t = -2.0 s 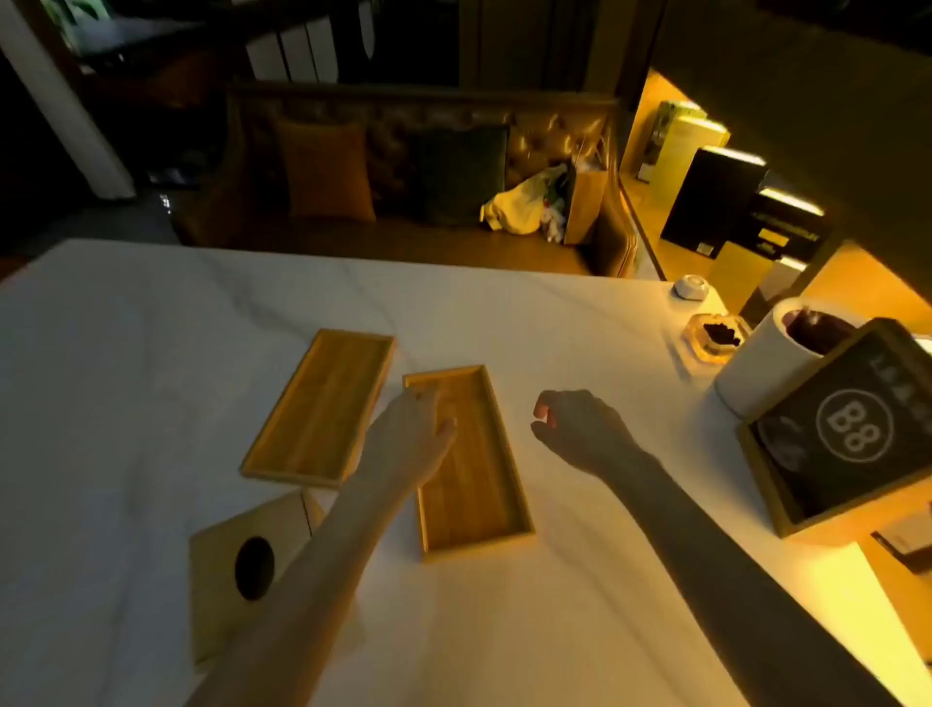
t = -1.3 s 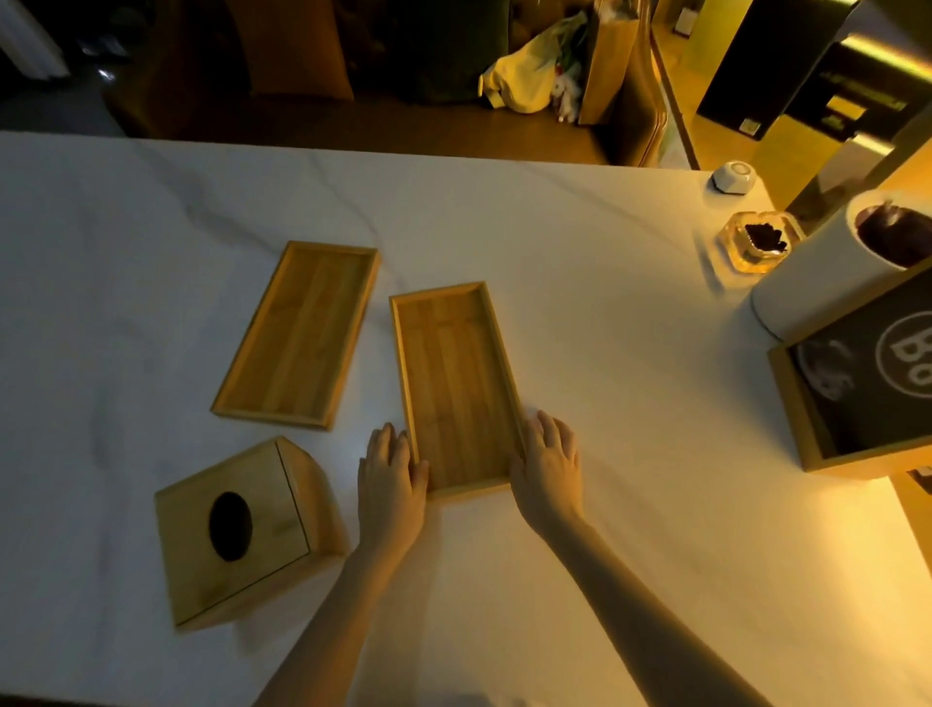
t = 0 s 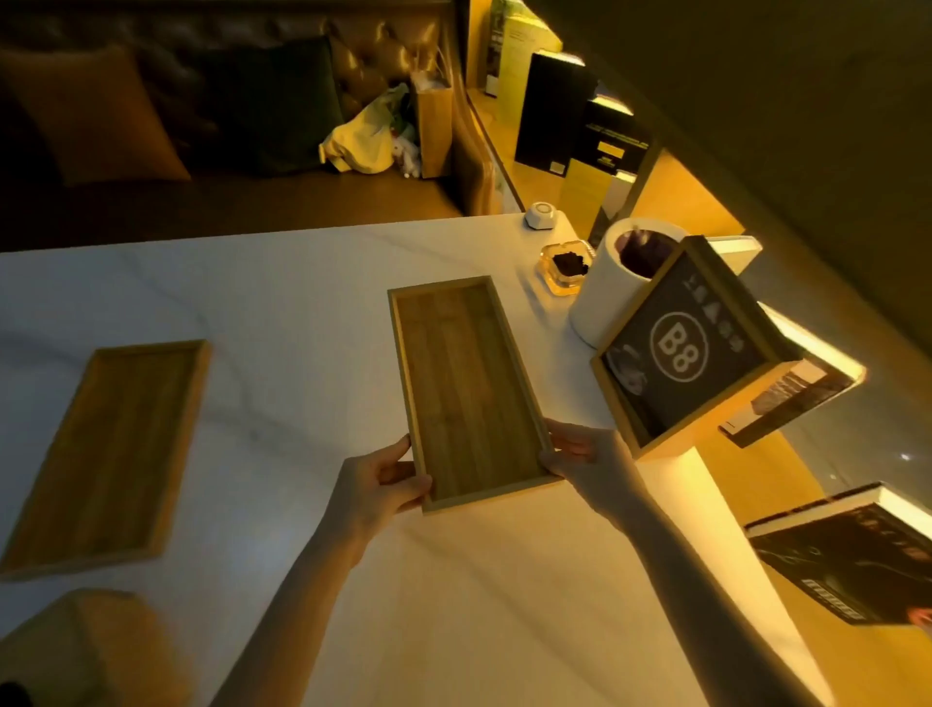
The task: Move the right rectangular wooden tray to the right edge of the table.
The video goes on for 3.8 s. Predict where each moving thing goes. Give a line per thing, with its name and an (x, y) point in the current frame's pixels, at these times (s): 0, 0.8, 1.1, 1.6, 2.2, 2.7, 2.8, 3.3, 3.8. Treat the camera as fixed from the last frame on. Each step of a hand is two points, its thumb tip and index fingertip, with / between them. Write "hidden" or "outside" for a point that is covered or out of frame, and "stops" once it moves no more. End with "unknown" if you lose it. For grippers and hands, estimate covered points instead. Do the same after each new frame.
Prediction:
rectangular wooden tray: (466, 388) (544, 378) (544, 376) (543, 379) (545, 376) (550, 378) (551, 378) (554, 380) (560, 382)
left hand: (428, 479)/(418, 433) (504, 438)/(497, 407) (505, 436)/(503, 407) (512, 441)/(503, 414) (526, 461)/(501, 420) (537, 469)/(514, 424) (541, 470)/(517, 426) (545, 474)/(521, 430) (538, 444)/(528, 435)
right hand: (542, 451)/(531, 417) (602, 435)/(600, 418) (601, 432)/(600, 413) (606, 436)/(606, 423) (566, 484)/(575, 449) (589, 484)/(601, 449) (592, 483)/(604, 448) (603, 480)/(609, 443) (584, 466)/(586, 454)

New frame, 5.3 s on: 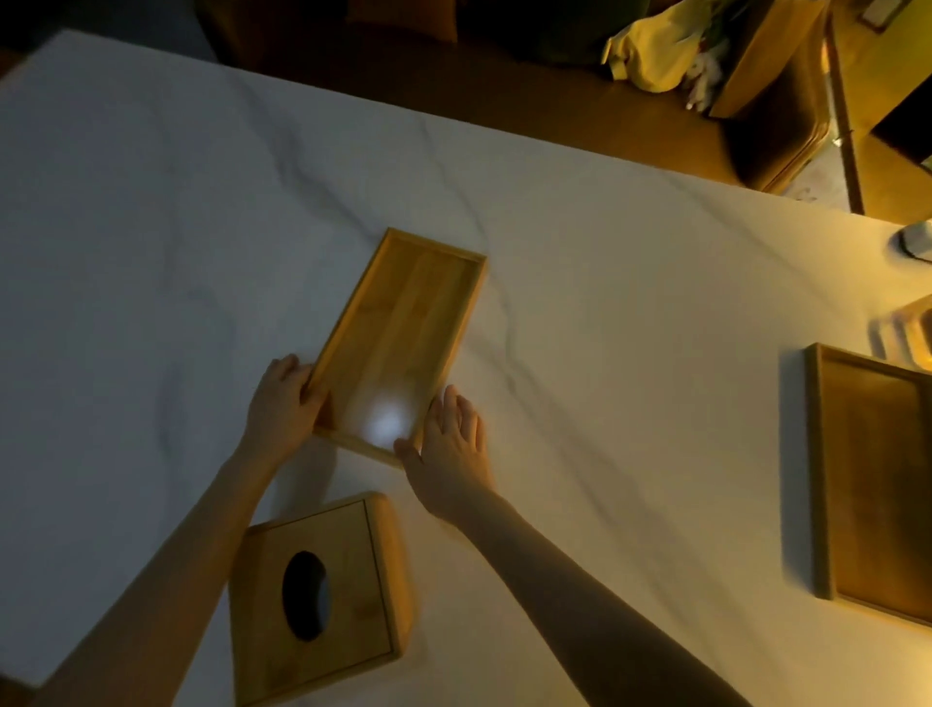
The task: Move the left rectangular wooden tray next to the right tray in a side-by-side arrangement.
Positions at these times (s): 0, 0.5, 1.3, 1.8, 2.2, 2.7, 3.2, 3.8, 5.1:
rectangular wooden tray: (395, 346) (405, 339) (692, 362) (742, 417) (746, 424) (731, 428) (732, 430) (737, 433) (766, 453)
left hand: (321, 389)/(316, 390) (333, 385)/(340, 362) (613, 442)/(604, 394) (688, 474)/(682, 443) (691, 466)/(702, 450) (677, 469)/(671, 441) (680, 477)/(673, 461) (679, 489)/(665, 446) (716, 589)/(679, 501)
right hand: (402, 433)/(434, 387) (432, 423)/(431, 387) (781, 524)/(776, 443) (822, 566)/(812, 501) (819, 549)/(805, 498) (801, 549)/(793, 500) (807, 550)/(800, 512) (794, 560)/(801, 527) (787, 642)/(808, 579)

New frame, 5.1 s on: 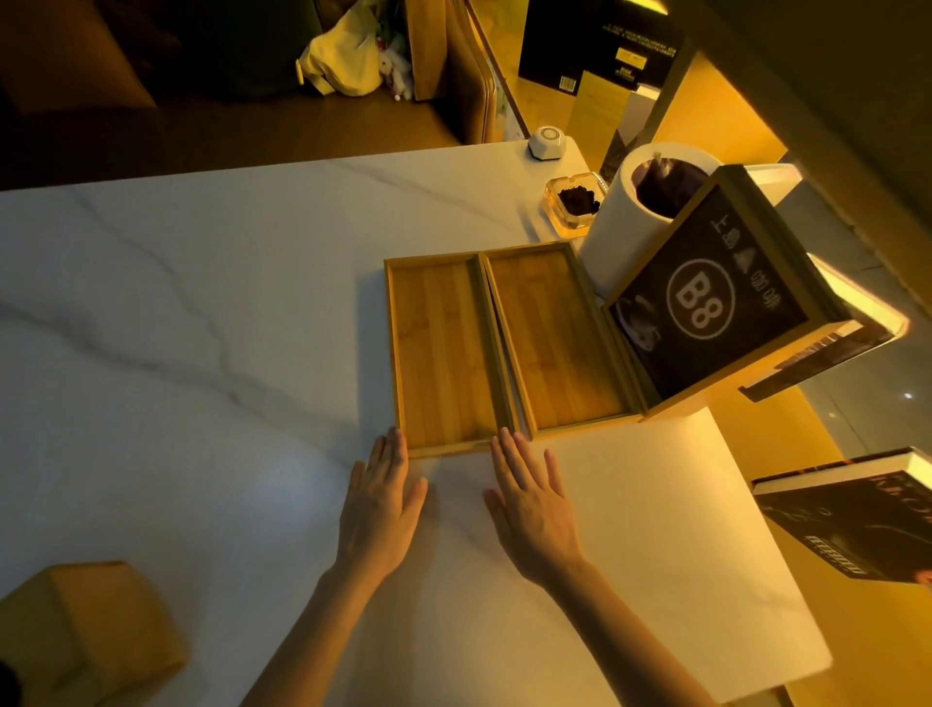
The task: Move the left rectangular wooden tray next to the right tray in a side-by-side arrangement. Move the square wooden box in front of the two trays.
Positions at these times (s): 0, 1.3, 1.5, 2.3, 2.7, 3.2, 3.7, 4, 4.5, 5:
square wooden box with oval hole: (66, 644) (66, 644) (66, 644) (36, 671) (59, 650) (120, 580) (331, 449) (478, 441) (629, 497) (639, 507)
left hand: (424, 477)/(396, 424) (437, 480)/(408, 429) (420, 474)/(406, 437) outside outside outside/(36, 705) (244, 534)/(267, 542) (421, 497)/(428, 498) (612, 521)/(588, 538) (628, 514)/(610, 523)
right hand: (484, 488)/(497, 432) (498, 502)/(506, 450) (492, 458)/(500, 435) (56, 609)/(69, 572) (50, 670)/(95, 673) (114, 609)/(133, 608) (358, 483)/(344, 482) (531, 490)/(516, 472) (700, 559)/(672, 549) (700, 556)/(675, 548)

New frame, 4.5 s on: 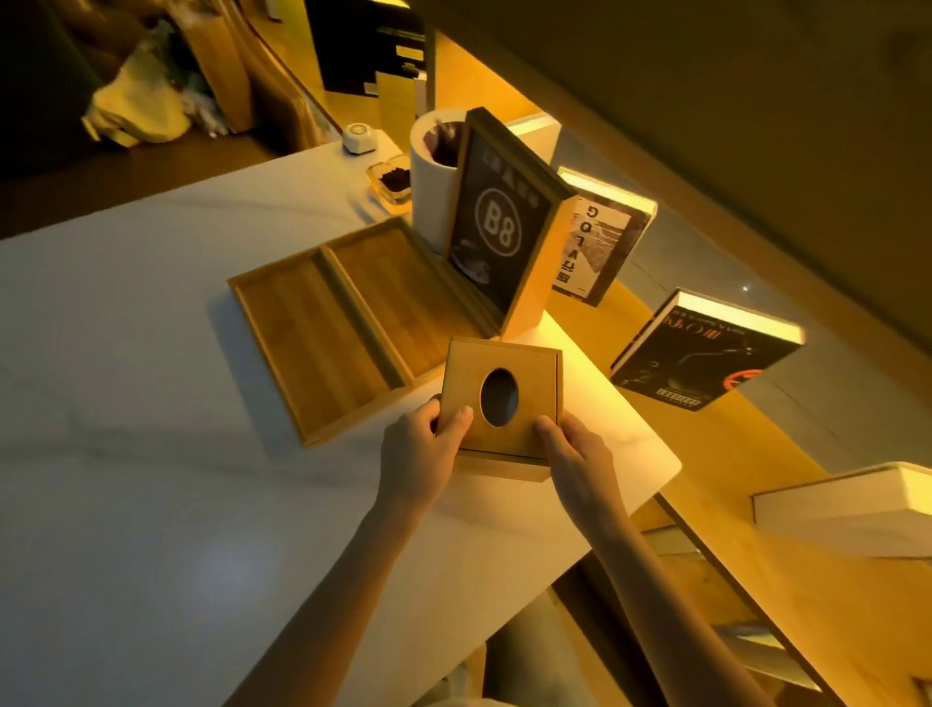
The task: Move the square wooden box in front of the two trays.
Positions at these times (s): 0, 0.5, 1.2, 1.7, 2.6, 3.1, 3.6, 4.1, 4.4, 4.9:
square wooden box with oval hole: (499, 399) (518, 404) (518, 403) (525, 397) (531, 392) (548, 366) (561, 341) (564, 331) stops
left hand: (469, 407)/(458, 429) (489, 403)/(483, 420) (469, 437)/(476, 432) (455, 399)/(451, 398) (513, 445)/(477, 387) (522, 413)/(499, 358) (533, 384)/(512, 333) (533, 368)/(516, 322) (527, 360)/(516, 318) (495, 350)/(484, 321)
right hand: (542, 408)/(524, 413) (553, 414)/(538, 419) (564, 380)/(575, 357) (572, 399)/(589, 387) (523, 453)/(559, 405) (539, 424)/(577, 381) (549, 397)/(588, 357) (552, 382)/(588, 346) (551, 378)/(584, 344) (507, 365)/(510, 342)

